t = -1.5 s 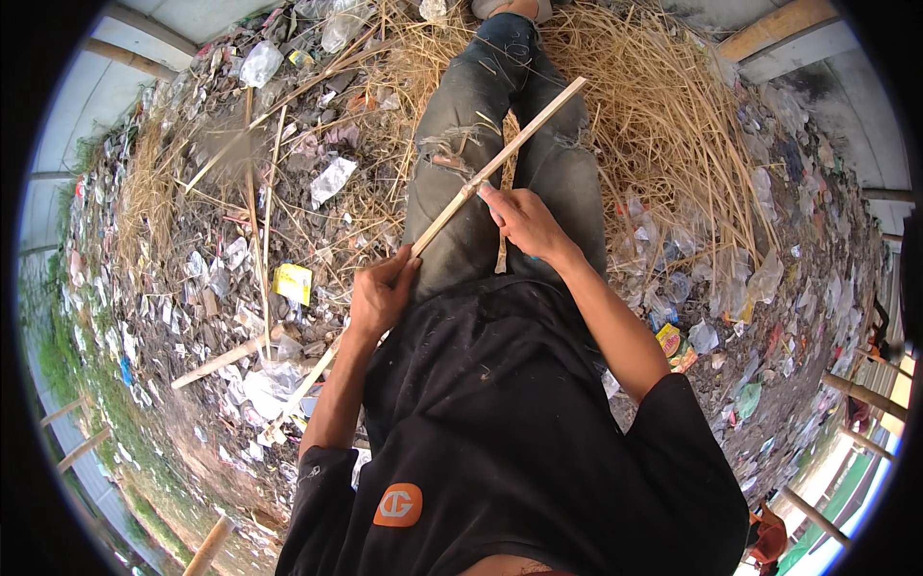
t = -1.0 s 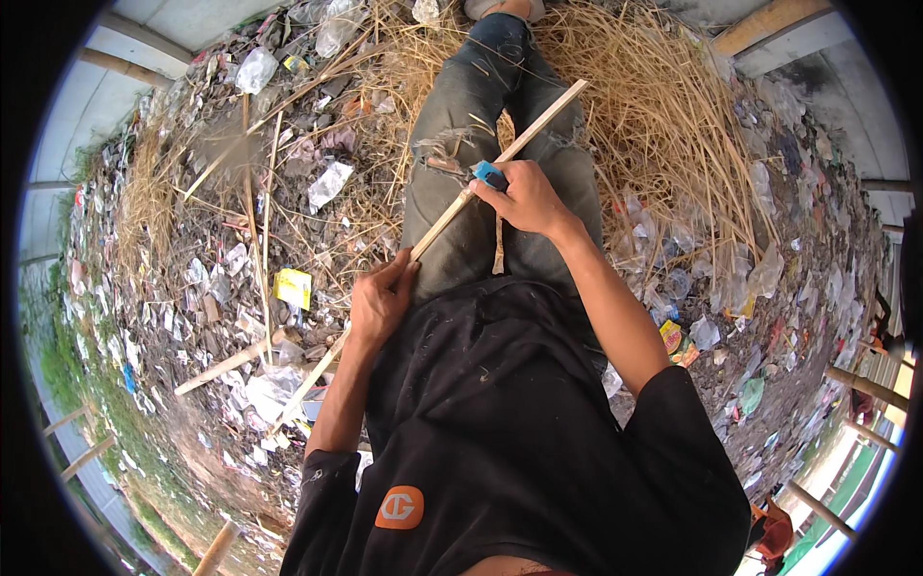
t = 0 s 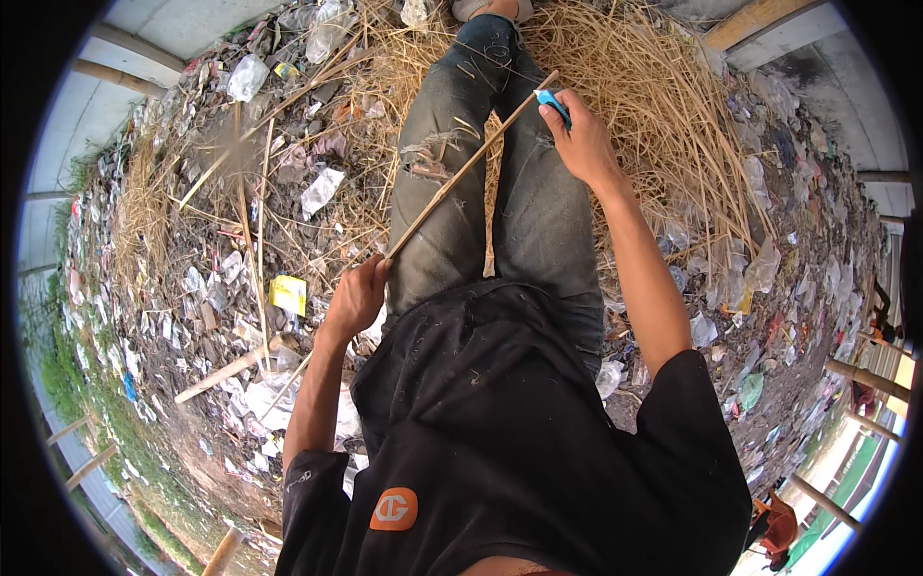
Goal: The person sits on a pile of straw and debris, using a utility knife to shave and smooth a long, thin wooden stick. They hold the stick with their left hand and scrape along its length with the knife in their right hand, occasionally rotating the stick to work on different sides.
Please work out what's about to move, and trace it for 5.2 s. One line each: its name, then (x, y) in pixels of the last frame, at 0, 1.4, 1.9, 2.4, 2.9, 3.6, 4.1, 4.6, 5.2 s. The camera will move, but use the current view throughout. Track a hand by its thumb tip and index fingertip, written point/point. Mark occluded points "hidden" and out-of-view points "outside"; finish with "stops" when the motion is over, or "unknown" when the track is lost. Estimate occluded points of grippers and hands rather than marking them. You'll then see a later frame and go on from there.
blue utility knife: (557, 111) (523, 133) (473, 202) (470, 204) (470, 187) (529, 158) (675, 95) (544, 109) (504, 147)
right hand: (542, 110)/(551, 104) (508, 137)/(514, 127) (467, 194)/(470, 181) (456, 207)/(461, 192) (445, 193)/(463, 182) (504, 157)/(517, 135) (689, 55)/(678, 60) (532, 108)/(548, 123) (502, 142)/(518, 153)

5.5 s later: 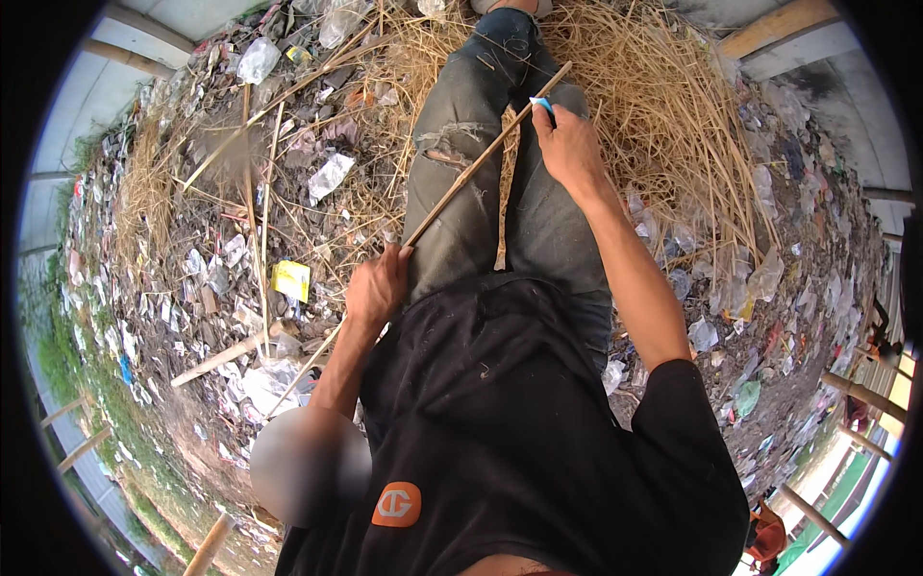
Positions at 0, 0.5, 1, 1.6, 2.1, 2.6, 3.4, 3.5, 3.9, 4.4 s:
long thin bamboo stick: (434, 215) (435, 217) (438, 214) (436, 216) (423, 224) (421, 228) (417, 237) (418, 234) (418, 232) (419, 225)
blue utility knife: (547, 111) (487, 187) (491, 174) (588, 137) (568, 120) (565, 122) (588, 123) stops
left hand: (406, 251)/(395, 257) (409, 250)/(398, 256) (409, 253)/(399, 252) (411, 254)/(400, 247) (396, 267)/(387, 256) stops
right hand: (525, 117)/(541, 135) (471, 186)/(490, 202) (464, 181)/(493, 198) (560, 127)/(563, 132) (559, 117)/(569, 135) (554, 124)/(563, 140) (579, 119)/(586, 136) (581, 117)/(588, 136) (577, 121)/(580, 140) (577, 115)/(584, 133)

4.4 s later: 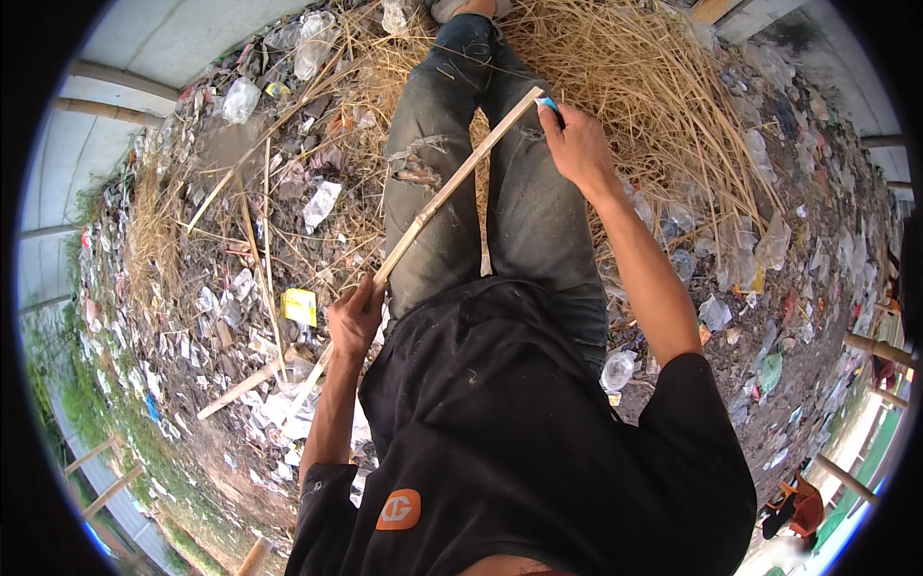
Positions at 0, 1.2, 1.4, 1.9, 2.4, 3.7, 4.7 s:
long thin bamboo stick: (405, 242) (407, 236) (406, 221) (406, 210) (398, 256) (408, 242) (410, 244)
blue utility knife: (554, 112) (519, 123) (488, 148) (472, 157) (538, 123) (493, 146) (470, 188)
left hand: (382, 287)/(372, 274) (389, 277)/(376, 267) (390, 261)/(378, 255) (387, 257)/(375, 250) (376, 297)/(368, 294) (388, 280)/(382, 275) (388, 286)/(380, 280)
right hand: (539, 110)/(552, 127) (496, 130)/(511, 142) (481, 145)/(499, 157) (468, 146)/(487, 170) (527, 118)/(545, 135) (474, 161)/(494, 174) (465, 184)/(488, 192)

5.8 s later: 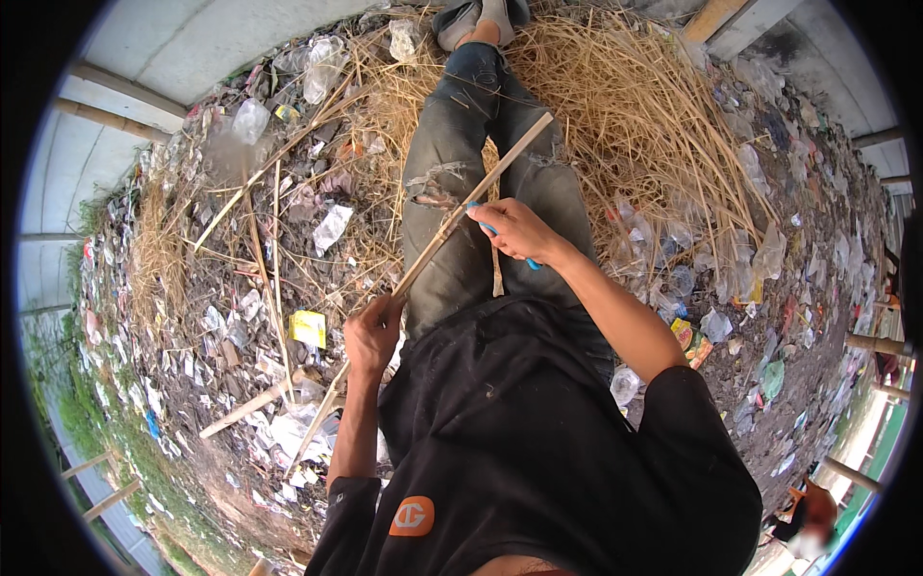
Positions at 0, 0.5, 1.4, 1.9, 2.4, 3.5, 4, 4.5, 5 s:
blue utility knife: (493, 230) (515, 193) (521, 168) (495, 196) (480, 219) (474, 219) (476, 231) (479, 257) (483, 211)
left hand: (398, 303)/(391, 300) (399, 303)/(393, 297) (392, 315)/(394, 294) (401, 313)/(397, 295) (403, 313)/(398, 295) (408, 307)/(401, 291) stops
right hand: (476, 205)/(497, 231) (476, 201)/(503, 204) (512, 165)/(524, 182) (493, 190)/(508, 206) (474, 209)/(495, 224) (464, 217)/(489, 240) (463, 222)/(488, 250) (457, 235)/(486, 260) (455, 226)/(478, 229)

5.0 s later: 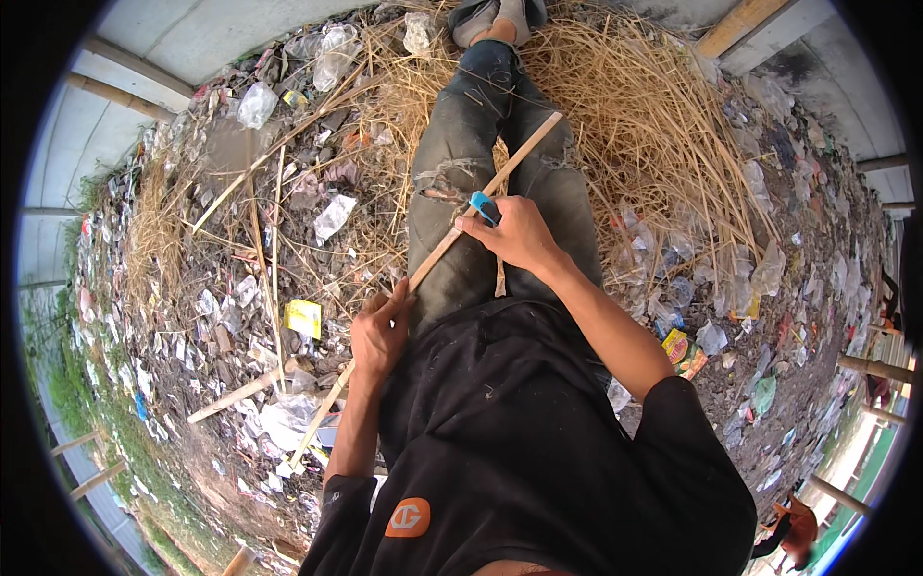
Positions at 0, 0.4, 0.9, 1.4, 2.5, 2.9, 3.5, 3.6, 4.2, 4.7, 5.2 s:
blue utility knife: (489, 210) (538, 161) (531, 156) (463, 221) (496, 197) (484, 219) (479, 219) (482, 213) (492, 228) (478, 202) (519, 169)
right hand: (461, 223)/(482, 228) (526, 157)/(538, 183) (529, 149)/(538, 171) (462, 215)/(480, 224) (483, 201)/(506, 217) (474, 213)/(499, 235) (475, 210)/(496, 230) (477, 204)/(497, 225) (476, 204)/(502, 238) (464, 221)/(485, 229) (508, 169)/(525, 187)

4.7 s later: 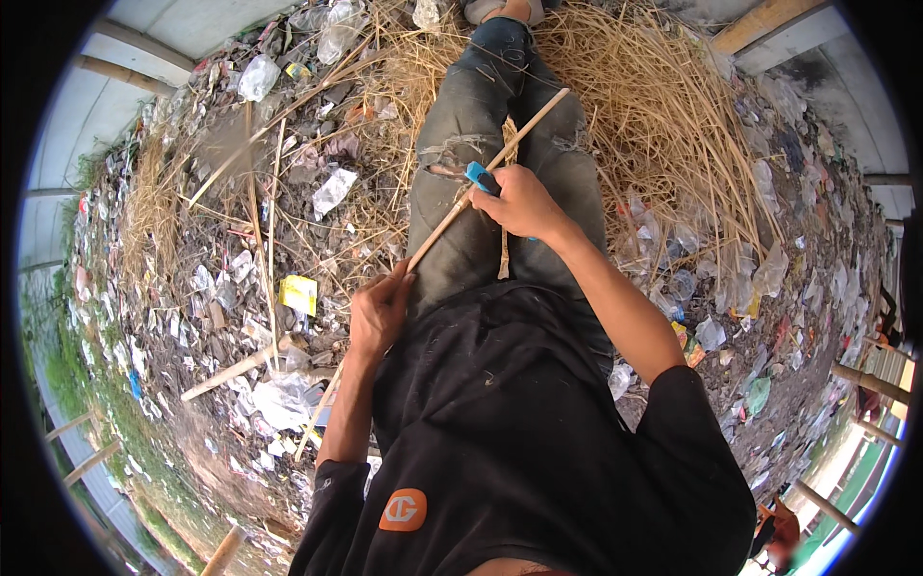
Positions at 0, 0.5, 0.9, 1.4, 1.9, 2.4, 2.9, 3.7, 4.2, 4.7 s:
long thin bamboo stick: (431, 240) (429, 238) (430, 234) (427, 236) (425, 235) (424, 236) (427, 229) (427, 217) (430, 216) (434, 228)
blue utility knife: (485, 180) (528, 149) (505, 164) (486, 192) (516, 148) (510, 154) (502, 159) (542, 148) (578, 114) (605, 105)
left hand: (409, 279)/(403, 259) (407, 274)/(401, 263) (408, 270)/(401, 263) (404, 268)/(403, 285) (401, 266)/(388, 297) (401, 265)/(387, 295) (396, 268)/(396, 290) (390, 266)/(407, 273) (378, 279)/(389, 272) (393, 289)/(401, 266)
right hand: (469, 200)/(491, 208) (517, 148)/(534, 167) (487, 173)/(504, 193) (474, 188)/(494, 206) (492, 160)/(507, 180) (494, 158)/(510, 182) (485, 163)/(503, 189) (511, 142)/(522, 161) (535, 99)/(556, 130) (584, 75)/(562, 88)

